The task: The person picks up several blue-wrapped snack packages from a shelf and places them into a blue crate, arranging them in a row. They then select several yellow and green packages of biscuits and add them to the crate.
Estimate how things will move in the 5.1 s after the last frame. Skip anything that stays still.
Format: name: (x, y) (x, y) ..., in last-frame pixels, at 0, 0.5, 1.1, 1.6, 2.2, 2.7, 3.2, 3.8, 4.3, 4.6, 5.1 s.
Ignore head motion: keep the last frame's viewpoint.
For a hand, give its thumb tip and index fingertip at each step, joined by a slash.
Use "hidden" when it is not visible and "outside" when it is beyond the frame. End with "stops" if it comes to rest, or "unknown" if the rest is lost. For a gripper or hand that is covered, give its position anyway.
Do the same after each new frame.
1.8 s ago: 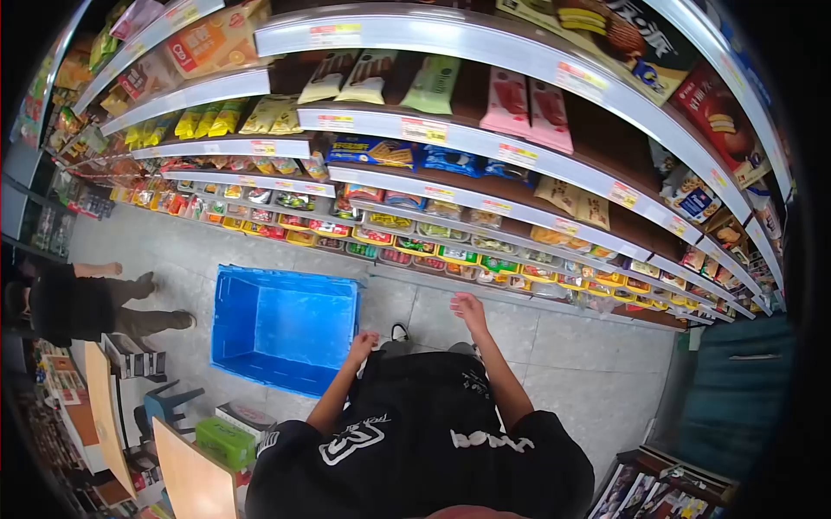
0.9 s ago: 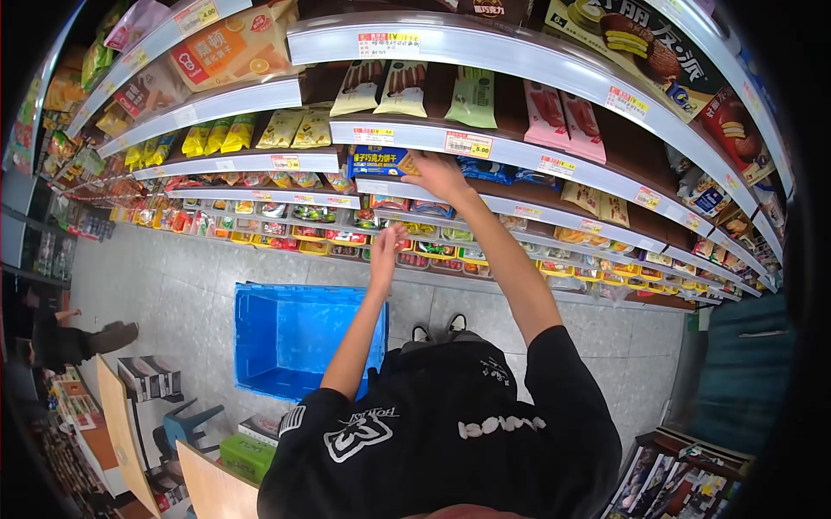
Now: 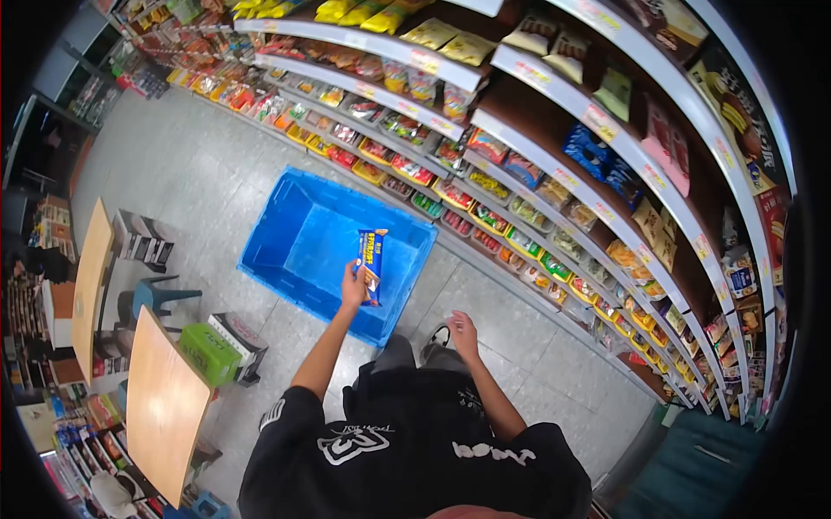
blue plastic crate: (335, 254) (335, 254) (336, 252) (335, 249) (343, 254) (375, 268) (383, 269) (372, 252) (343, 234) (341, 259) (341, 257)
blue and yellow biscuit package: (370, 263) (309, 242) (315, 215) (314, 225) stops
left hand: (362, 265)/(358, 260) (304, 255)/(294, 237) (313, 227)/(314, 211) (302, 245)/(304, 231) (258, 239)/(254, 230) (294, 235)/(291, 227) (303, 238)/(298, 229) (285, 221)/(284, 222) (251, 219)/(251, 220) (260, 248)/(260, 248) (264, 237)/(264, 235)
right hand: (446, 321)/(452, 311) (392, 307)/(410, 305) (396, 296)/(406, 293) (398, 300)/(409, 298) (398, 305)/(408, 308) (430, 330)/(438, 333) (439, 329)/(448, 331) (434, 312)/(441, 309) (408, 281)/(415, 278) (400, 311)/(409, 309) (396, 316)/(407, 315)

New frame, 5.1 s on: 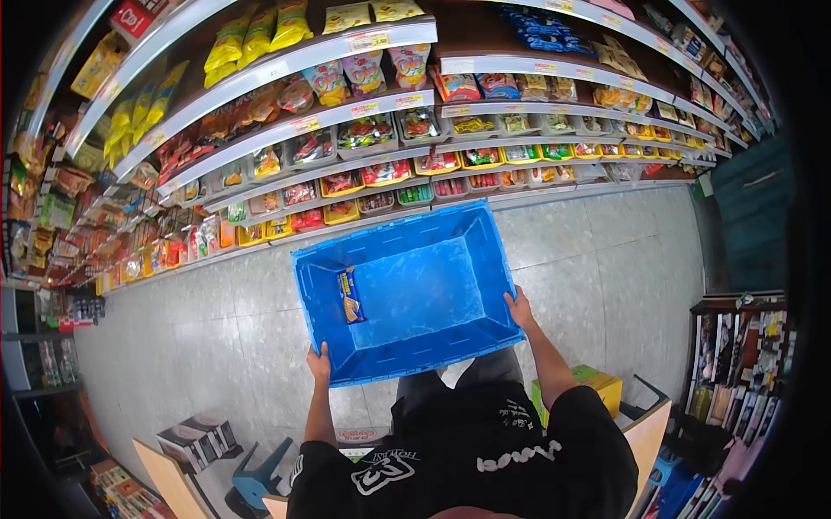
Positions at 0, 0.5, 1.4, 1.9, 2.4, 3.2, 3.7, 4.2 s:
bunch of blue snack packs: (541, 40) (541, 40) (533, 41) (539, 37) (514, 194) (371, 278) (365, 277) (365, 277)
left hand: (325, 341)/(321, 339) (326, 339)/(315, 335) (476, 305)/(468, 301) (499, 259)/(492, 252) (510, 217)/(496, 210) (357, 295)/(352, 284) (358, 285)/(352, 276) (430, 310)/(426, 299)
right hand: (505, 292)/(510, 284) (507, 286)/(519, 277) (552, 50)/(532, 12) (562, 49)/(544, 11) (538, 199)/(532, 156) (363, 287)/(387, 272) (364, 287)/(379, 264) (531, 160)/(525, 145)

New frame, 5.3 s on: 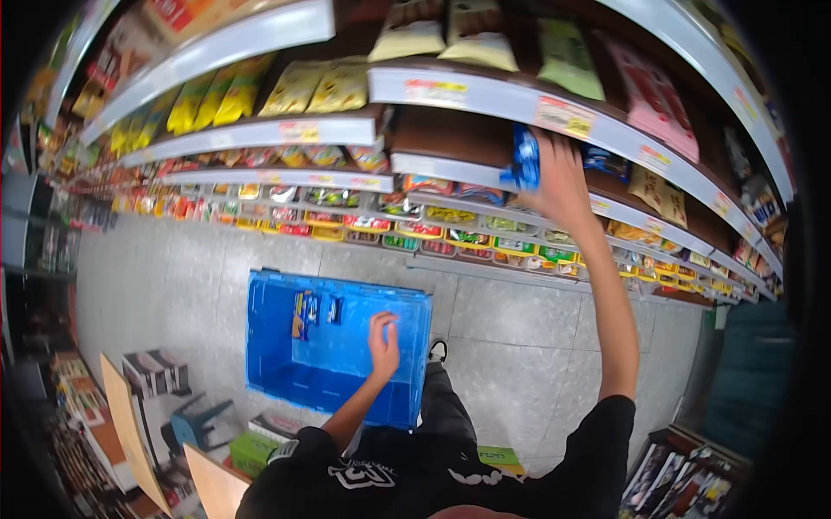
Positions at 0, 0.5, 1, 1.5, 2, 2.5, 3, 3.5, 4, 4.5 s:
bunch of blue snack packs: (525, 158) (346, 346) (329, 307) (330, 310) (335, 311) (335, 311) (335, 311) (335, 311) (335, 311) hidden
bunch of blue snack packs: (605, 162) (605, 162) (605, 162) (605, 162) (605, 162) (607, 167) (609, 171) (464, 280) (352, 340) (331, 308)
left hand: (394, 327)/(397, 322) (316, 337)/(329, 335) (311, 309)/(310, 303) (306, 321)/(302, 313) (348, 379)/(352, 375) (466, 328)/(470, 321) (477, 307)/(479, 305) (451, 319)/(446, 286) (339, 340)/(340, 336) (308, 305)/(298, 299)
right hand: (525, 190)/(535, 129) (330, 344)/(355, 330) (313, 316)/(327, 304) (334, 318)/(344, 308) (500, 268)/(509, 252) (542, 101)/(546, 75) (529, 117)/(530, 92) (461, 307)/(499, 259) (337, 347)/(359, 330) (316, 315)/(336, 304)

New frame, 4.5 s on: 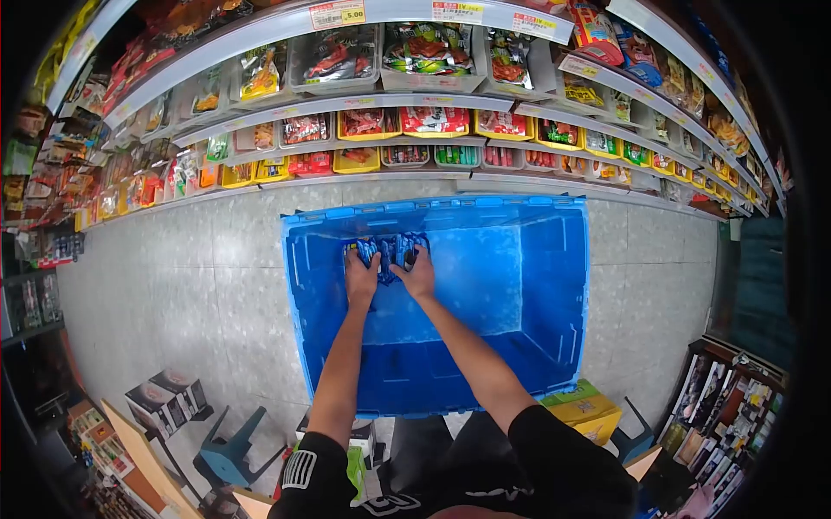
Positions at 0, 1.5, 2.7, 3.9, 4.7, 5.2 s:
bunch of blue snack packs: (717, 56) (717, 56) (713, 63) (757, 157) (747, 189) (712, 288)
blue and brown snack packs: hidden hidden hidden hidden (707, 53) (768, 184)
left hand: (378, 254)/(357, 251) (608, 371)/(604, 367) (753, 146)/(747, 144) (692, 29)/(679, 10) (720, 57)/(706, 33) (768, 217)/(762, 159)
right hand: (392, 267)/(417, 245) (635, 376)/(630, 371) (737, 84)/(728, 67) (766, 178)/(768, 141) (754, 214)/(758, 169) (717, 314)/(721, 271)

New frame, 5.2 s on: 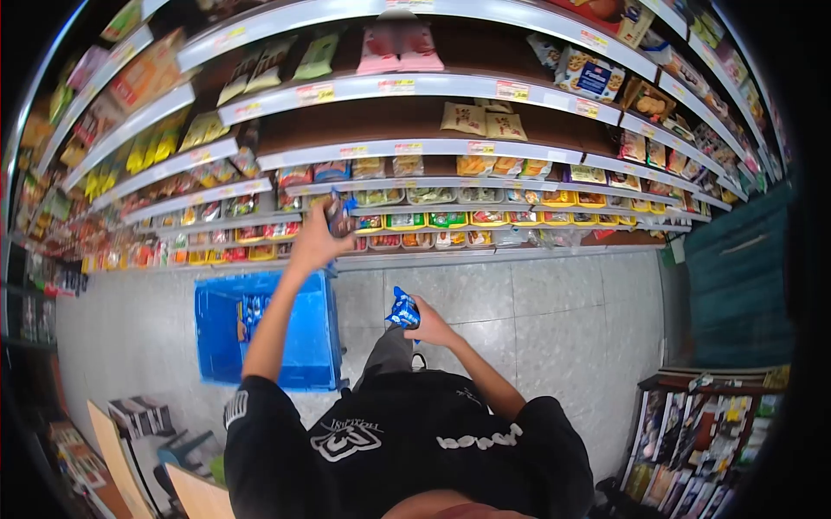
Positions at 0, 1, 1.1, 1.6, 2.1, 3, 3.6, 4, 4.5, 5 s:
bunch of blue snack packs: (404, 311) (277, 356) (268, 354) (260, 317) (270, 303) (276, 306) stops
blue and brown snack packs: (340, 214) (270, 361) (257, 358) (260, 321) (256, 304) (266, 307) stops
left hand: (354, 237)/(327, 201) (256, 365)/(255, 359) (243, 359)/(243, 355) (254, 323)/(247, 316) (250, 301)/(237, 297) (243, 311)/(238, 307) (244, 315)/(238, 308) (242, 314)/(237, 308) (234, 333)/(233, 329) (202, 393)/(208, 397)
right hand: (406, 333)/(408, 296) (267, 365)/(273, 364) (258, 363)/(263, 364) (247, 322)/(257, 322) (257, 309)/(277, 300) (270, 307)/(281, 304) (284, 315)/(288, 305) (279, 314)/(281, 302) (275, 340)/(276, 328) (274, 396)/(274, 389)

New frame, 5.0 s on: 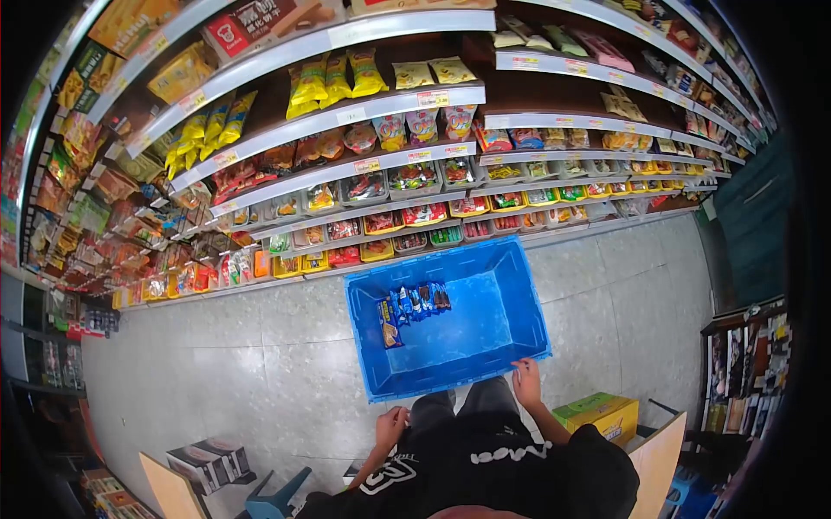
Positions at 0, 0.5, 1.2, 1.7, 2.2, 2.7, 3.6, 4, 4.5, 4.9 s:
single blue snack pack: hidden hidden hidden hidden hidden hidden (611, 140) (602, 270) (571, 333) (437, 332)
left hand: (404, 410)/(408, 413) (427, 402)/(432, 404) (514, 401)/(516, 401) (548, 337)/(547, 339) (563, 314)/(563, 316) (595, 247)/(592, 248) (594, 231)/(592, 234) (611, 275)/(604, 274) (580, 334)/(570, 337) (450, 332)/(440, 341)
right hand: (516, 373)/(515, 364) (541, 415)/(542, 415) (582, 410)/(580, 409) (602, 389)/(599, 391) (634, 196)/(634, 185) unknown

